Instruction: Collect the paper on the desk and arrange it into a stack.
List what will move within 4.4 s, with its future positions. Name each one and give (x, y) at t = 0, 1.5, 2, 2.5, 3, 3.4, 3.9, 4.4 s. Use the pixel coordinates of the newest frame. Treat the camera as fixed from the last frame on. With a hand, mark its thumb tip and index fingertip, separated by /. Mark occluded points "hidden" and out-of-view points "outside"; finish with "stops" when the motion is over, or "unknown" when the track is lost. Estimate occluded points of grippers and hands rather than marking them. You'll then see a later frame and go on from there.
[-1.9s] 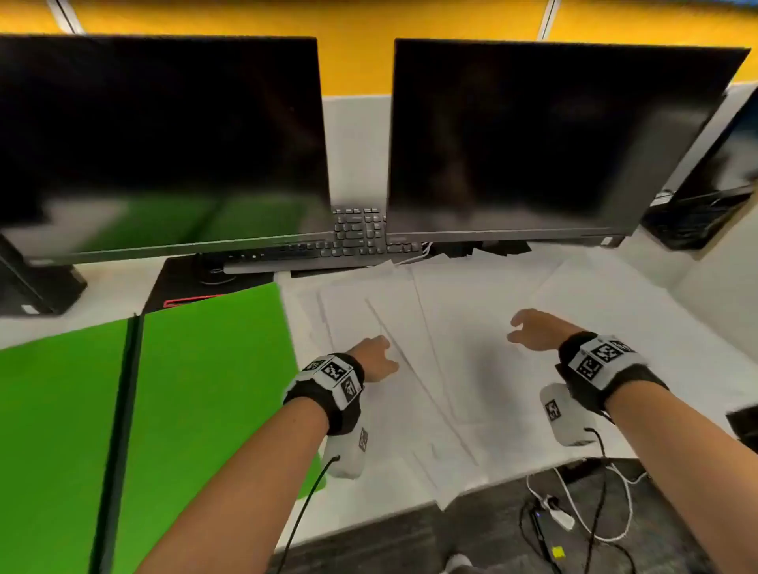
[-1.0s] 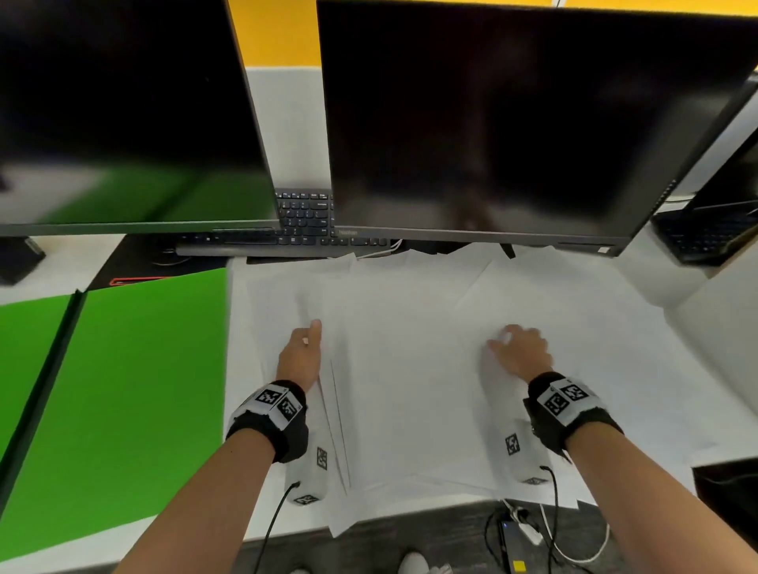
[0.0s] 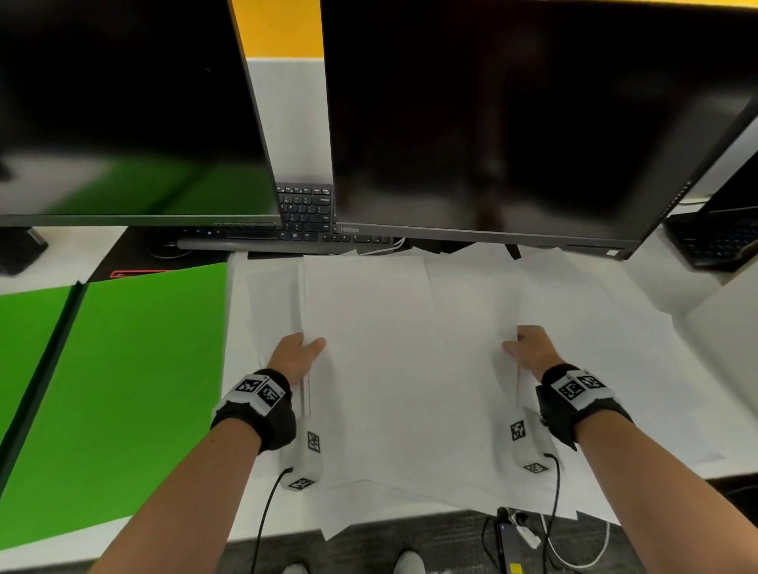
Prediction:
stack of white paper sheets: (411, 373) (404, 369) (385, 372) (392, 370) (399, 372) (412, 363) (422, 359) (414, 366)
left hand: (325, 338)/(310, 344) (342, 337)/(334, 342) (339, 346)/(314, 349) (345, 345)/(332, 351) (356, 350)/(350, 341) (360, 338)/(364, 339) (370, 334)/(376, 338) (360, 338)/(372, 345)
right hand: (508, 348)/(504, 351) (484, 329)/(486, 328) (464, 325)/(459, 329) (483, 345)/(486, 332) (495, 323)/(485, 317) (554, 332)/(606, 313) (551, 329)/(610, 320) (545, 326)/(559, 320)

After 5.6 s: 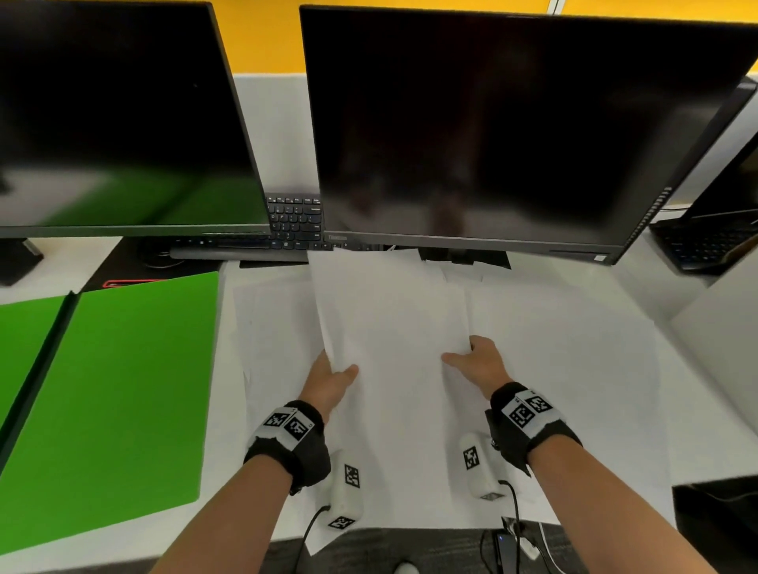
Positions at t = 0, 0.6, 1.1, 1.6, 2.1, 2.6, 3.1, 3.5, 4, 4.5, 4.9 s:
stack of white paper sheets: (397, 385) (345, 395) (342, 392) (344, 382) (364, 379) (363, 381) (363, 395) (361, 382) (359, 372) (342, 369) (369, 392)
left hand: (356, 365)/(345, 347) (287, 367)/(269, 359) (304, 361)/(285, 360) (302, 357)/(303, 361) (324, 354)/(320, 356) (305, 355)/(307, 359) (324, 355)/(302, 340) (316, 360)/(303, 354) (308, 343)/(296, 338) (288, 346)/(289, 339) (322, 352)/(315, 344)
right hand: (443, 355)/(451, 352) (398, 357)/(403, 352) (401, 353)/(401, 350) (509, 346)/(549, 341) (481, 347)/(521, 337) (489, 338)/(531, 311) (417, 330)/(427, 337) (401, 359)/(406, 345) (397, 339)/(412, 335) (501, 355)/(546, 366) (443, 335)/(457, 336)

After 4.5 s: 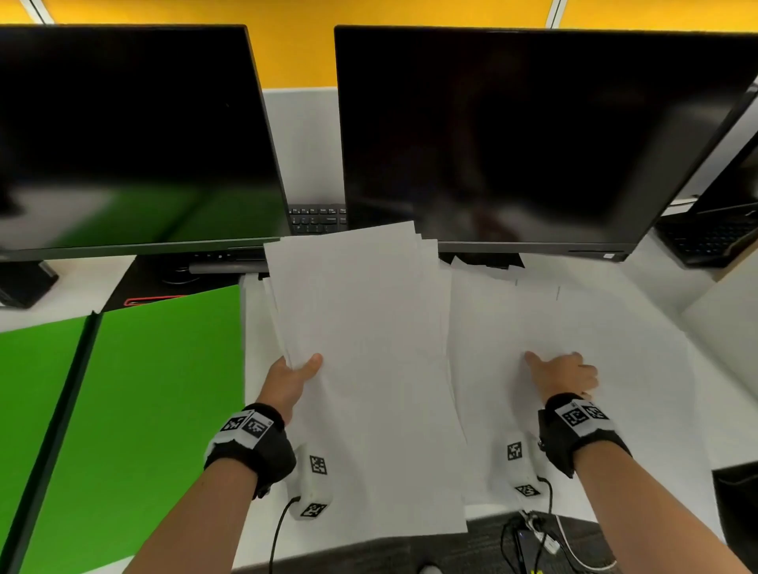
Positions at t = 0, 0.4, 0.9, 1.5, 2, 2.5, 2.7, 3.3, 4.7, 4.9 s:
stack of white paper sheets: (373, 376) (400, 398) (396, 390) (400, 206) (400, 262) (395, 270) (399, 245) (401, 350) (423, 381) (425, 378)
left hand: (321, 356)/(320, 349) (354, 360)/(344, 353) (353, 373)/(349, 370) (342, 272)/(320, 244) (361, 297)/(339, 272) (351, 281)/(337, 272) (345, 261)/(328, 253) (346, 344)/(338, 345) (377, 373)/(365, 376) (376, 369)/(363, 375)
right hand: (526, 355)/(569, 363) (468, 337)/(480, 338) (442, 347)/(445, 338) (470, 257)/(480, 230) (448, 271)/(453, 233) (440, 278)/(451, 248) (450, 254)/(457, 238) (540, 335)/(548, 331) (519, 351)/(535, 336) (502, 355)/(500, 352)

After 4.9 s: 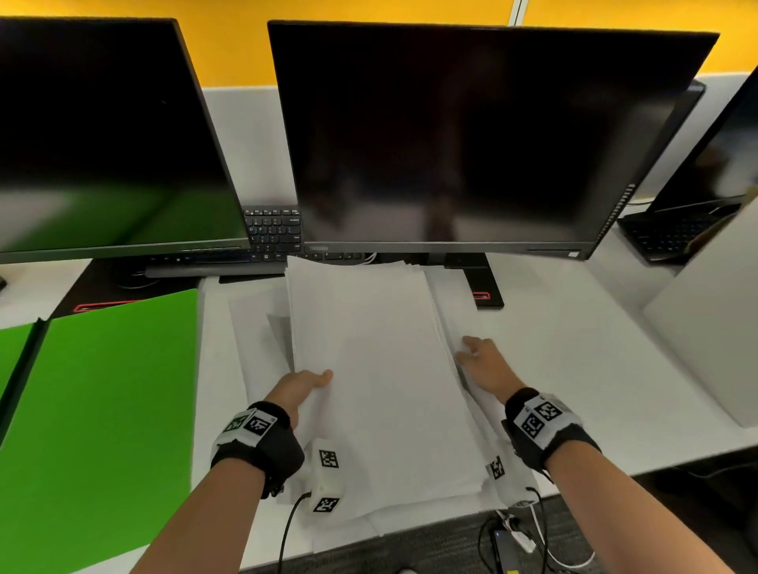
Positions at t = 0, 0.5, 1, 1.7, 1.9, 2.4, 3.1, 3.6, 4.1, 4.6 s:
stack of white paper sheets: (385, 381) (372, 375) (358, 366) (363, 384) (361, 388) (363, 387) (345, 387) (336, 385) (325, 417) (319, 438)
left hand: (333, 373)/(323, 379) (315, 363)/(294, 370) (293, 347)/(284, 354) (317, 369)/(310, 365) (308, 376)/(298, 369) (239, 394)/(227, 382) (236, 366)/(234, 391) (271, 349)/(247, 365) (265, 395)/(228, 385) (266, 418)/(249, 396)
right hand: (462, 356)/(462, 353) (463, 344)/(454, 360) (448, 352)/(450, 341) (416, 342)/(418, 343) (421, 364)/(423, 349) (459, 349)/(477, 337) (432, 340)/(425, 329) (386, 324)/(401, 329) (377, 380)/(384, 371) (367, 404)/(376, 391)

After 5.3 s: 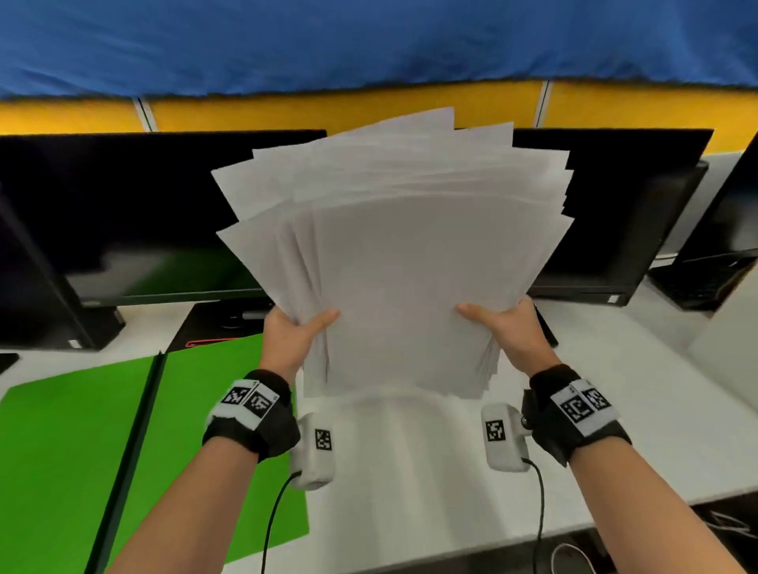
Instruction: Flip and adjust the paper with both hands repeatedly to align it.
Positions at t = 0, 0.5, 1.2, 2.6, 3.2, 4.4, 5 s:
stack of white paper sheets: (397, 260) (415, 302) (413, 287) (378, 275) (379, 279) (370, 279) (362, 269)
left hand: (336, 316)/(324, 295) (369, 305)/(339, 287) (367, 278)/(354, 267) (339, 272)/(330, 264) (329, 279)/(324, 260) (333, 267)/(318, 262) (330, 272)/(322, 260)
right hand: (460, 308)/(467, 281) (459, 305)/(466, 281) (462, 259)/(469, 238) (414, 288)/(426, 273) (424, 282)/(463, 218) (407, 274)/(403, 249) (402, 281)/(399, 248)

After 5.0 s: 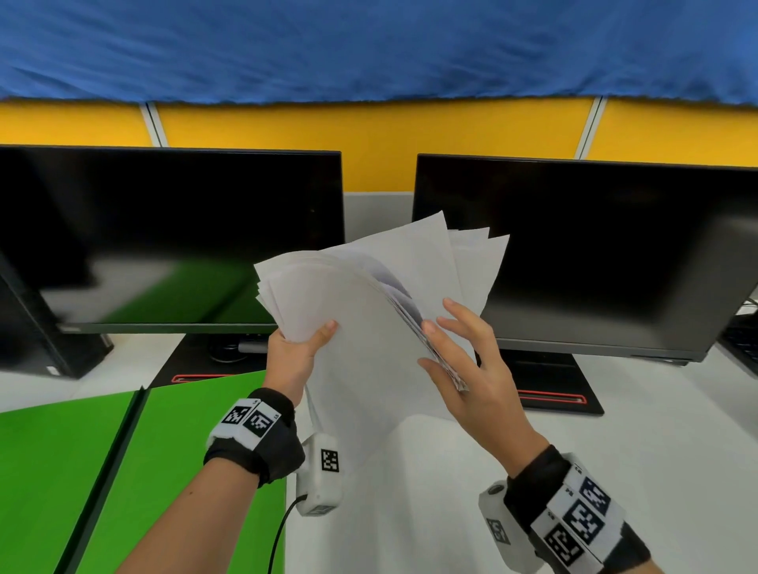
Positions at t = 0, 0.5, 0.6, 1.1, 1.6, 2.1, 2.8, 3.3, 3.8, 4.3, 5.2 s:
stack of white paper sheets: (373, 329) (376, 329) (377, 330) (383, 328) (390, 336) (399, 319) (398, 328) (400, 310) (389, 311) (395, 312) (399, 307)
left hand: (335, 323)/(326, 308) (331, 326)/(325, 307) (331, 326)/(324, 308) (333, 326)/(332, 311) (340, 330)/(335, 334) (337, 323)/(332, 309) (340, 316)/(336, 302) (338, 311)/(334, 300) (336, 303)/(330, 294) (352, 299)/(337, 287) (337, 297)/(337, 291)
right hand: (422, 354)/(423, 316) (427, 341)/(435, 314) (419, 363)/(436, 301) (478, 305)/(389, 320) (387, 352)/(381, 319) (489, 269)/(475, 257) (481, 271)/(477, 266) (504, 234)/(503, 217) (471, 271)/(471, 259) (464, 280)/(460, 283) (540, 216)/(551, 209)

